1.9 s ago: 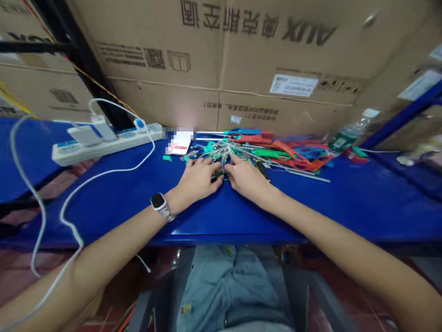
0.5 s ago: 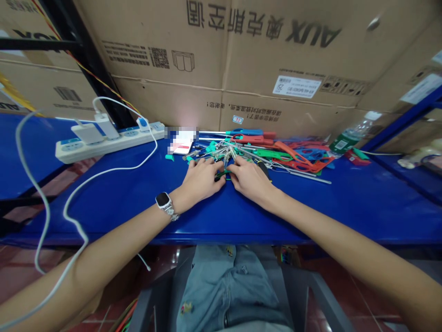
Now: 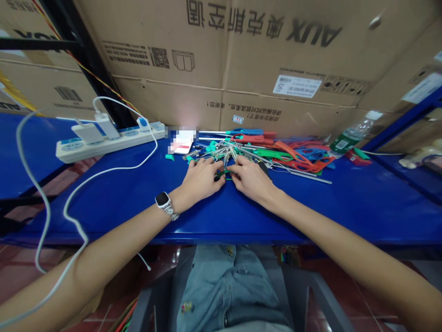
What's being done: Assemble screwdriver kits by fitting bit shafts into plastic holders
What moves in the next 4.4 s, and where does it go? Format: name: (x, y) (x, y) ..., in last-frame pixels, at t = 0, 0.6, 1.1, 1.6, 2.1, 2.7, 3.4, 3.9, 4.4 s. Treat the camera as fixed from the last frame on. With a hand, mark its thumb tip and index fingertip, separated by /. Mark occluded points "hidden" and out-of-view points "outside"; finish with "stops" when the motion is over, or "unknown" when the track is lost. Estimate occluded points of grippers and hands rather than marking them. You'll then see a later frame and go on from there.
left hand: (223, 176)/(221, 175) (222, 175)/(220, 174) (222, 175)/(220, 175) (222, 176)/(221, 175) (220, 175)/(218, 175) (226, 176)/(224, 174) (221, 180)/(220, 170) (214, 172)/(214, 172) (213, 175)/(213, 175)
right hand: (232, 172)/(226, 174) (233, 172)/(229, 175) (234, 178)/(225, 174) (241, 167)/(236, 164) (226, 180)/(230, 175) (228, 178)/(230, 181) (228, 180)/(233, 182) (231, 180)/(237, 182) (232, 181)/(234, 177)

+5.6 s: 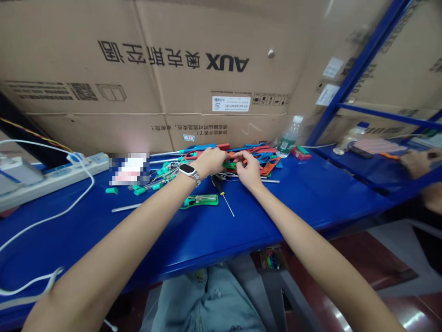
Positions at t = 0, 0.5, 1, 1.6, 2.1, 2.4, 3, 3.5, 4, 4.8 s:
green long-neck lighter body with metal tube: (189, 201) (189, 201) (189, 201) (188, 202) (186, 197) (186, 198) (180, 200) (172, 200) stops
green plastic handle cover: (229, 165) (223, 165) (197, 163) (190, 169) (187, 164) (186, 172) (190, 172) (176, 198) stops
left hand: (222, 167)/(225, 164) (211, 168)/(215, 162) (192, 186)/(195, 175) (195, 209)/(195, 197) (200, 204)/(210, 196) (197, 200)/(206, 196) (193, 205)/(197, 194) (161, 217)/(156, 199) (166, 215)/(164, 203) (178, 207)/(178, 195)
right hand: (240, 164)/(232, 158) (233, 160)/(231, 161) (188, 181)/(184, 171) (196, 182)/(193, 169) (192, 175)/(193, 167) (192, 182)/(192, 174) (199, 180)/(195, 169) (185, 204)/(177, 196) (184, 205)/(177, 199) (183, 207)/(179, 200)

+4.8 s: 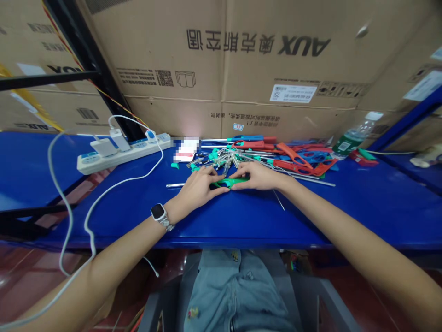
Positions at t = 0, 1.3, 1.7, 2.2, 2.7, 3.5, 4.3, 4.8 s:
green long-neck lighter body with metal tube: (223, 183) (229, 163) (233, 163) (225, 169) (211, 162) (179, 174) (200, 174) (198, 178)
green plastic handle cover: (233, 182) (238, 174) (238, 175) (230, 180) (211, 177) (167, 180) (186, 180) (184, 182)
left hand: (228, 189)/(226, 178) (212, 150)/(205, 158) (227, 131)/(231, 149) (219, 129)/(217, 154) (222, 123)/(212, 145) (206, 161)/(200, 168) (227, 167)/(217, 173) (225, 170)/(215, 175)
right hand: (233, 189)/(228, 183) (230, 167)/(237, 173) (225, 163)/(226, 171) (224, 168)/(226, 186) (221, 169)/(223, 182) (208, 169)/(207, 167) (264, 140)/(261, 145) (259, 143)/(259, 146)

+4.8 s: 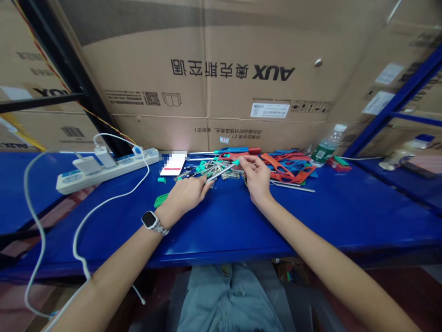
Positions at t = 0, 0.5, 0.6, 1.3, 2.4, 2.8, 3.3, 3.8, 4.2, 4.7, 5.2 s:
green long-neck lighter body with metal tube: (185, 192) (183, 191) (183, 192) (188, 188) (210, 180) (211, 181) (220, 168) (219, 176) (211, 196) (219, 195) (222, 194)
green plastic handle cover: (171, 196) (168, 195) (168, 196) (173, 194) (203, 183) (204, 184) (216, 176) (225, 182) (220, 198) (232, 194) (233, 193)
small teal plastic collar: (237, 162) (234, 167) (235, 167) (224, 174) (221, 175) (224, 175) (229, 154) (214, 170) hidden hidden hidden
left hand: (212, 182)/(203, 188) (210, 183)/(202, 187) (211, 183)/(202, 187) (214, 186)/(206, 184) (214, 188)/(218, 161) (207, 188)/(204, 188) (222, 182)/(227, 178) (218, 193)/(206, 206) (222, 195)/(216, 200) (224, 197)/(221, 199) (237, 196)/(238, 191)
right hand: (240, 156)/(241, 159) (234, 160)/(239, 165) (234, 162)/(240, 166) (222, 173)/(226, 174) (221, 170)/(226, 175) (224, 168)/(230, 173) (214, 175)/(213, 175) (215, 185)/(221, 183) (211, 205)/(214, 198) (246, 173)/(243, 170) (246, 187)/(245, 175)

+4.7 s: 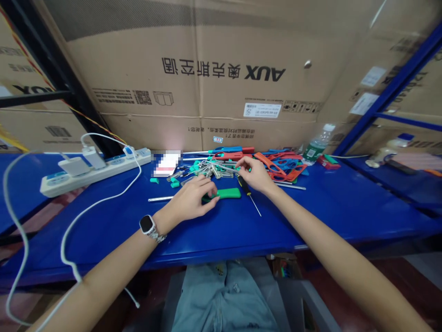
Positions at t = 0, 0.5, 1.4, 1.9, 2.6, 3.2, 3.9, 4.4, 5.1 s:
green long-neck lighter body with metal tube: (213, 195) (216, 194) (199, 198) (199, 198) (199, 198) (199, 198) (199, 198) (200, 198) (191, 198)
green plastic handle cover: (225, 194) (227, 192) (211, 196) (211, 196) (211, 196) (211, 196) (211, 196) (213, 196) (203, 194)
black and yellow screwdriver: (247, 190) (245, 185) (220, 154) (217, 164) (228, 157) (229, 157) (227, 157) (233, 153) (230, 159)
left hand: (217, 197)/(214, 198) (230, 195)/(231, 190) (212, 178)/(210, 187) (202, 172)/(200, 182) (209, 184)/(209, 184) (210, 185)/(210, 179) (211, 186)/(210, 179) (223, 194)/(215, 187) (213, 197)/(209, 192)
right hand: (240, 172)/(236, 170) (240, 186)/(239, 175) (216, 149)/(220, 145) (206, 168)/(210, 171) (216, 158)/(218, 163) (217, 158)/(218, 161) (215, 158)/(217, 163) (221, 155)/(223, 161) (216, 160)/(220, 168)

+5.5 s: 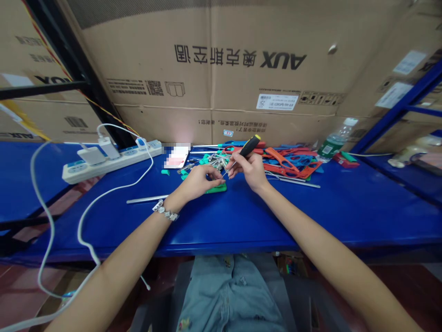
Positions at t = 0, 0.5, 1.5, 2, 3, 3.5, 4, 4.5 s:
black and yellow screwdriver: (245, 151) (246, 150) (238, 154) (229, 154) (228, 152) (230, 152) (226, 152) (226, 152)
left hand: (225, 181)/(223, 182) (224, 181)/(221, 183) (224, 191)/(219, 185) (218, 164)/(217, 161) (235, 147)/(230, 143) (237, 149)/(226, 144) (234, 147)/(226, 139) (234, 143)/(231, 141)
right hand: (231, 150)/(231, 160) (230, 152)/(230, 161) (222, 159)/(227, 165) (216, 164)/(222, 168) (215, 163)/(224, 161) (217, 163)/(225, 165) stops

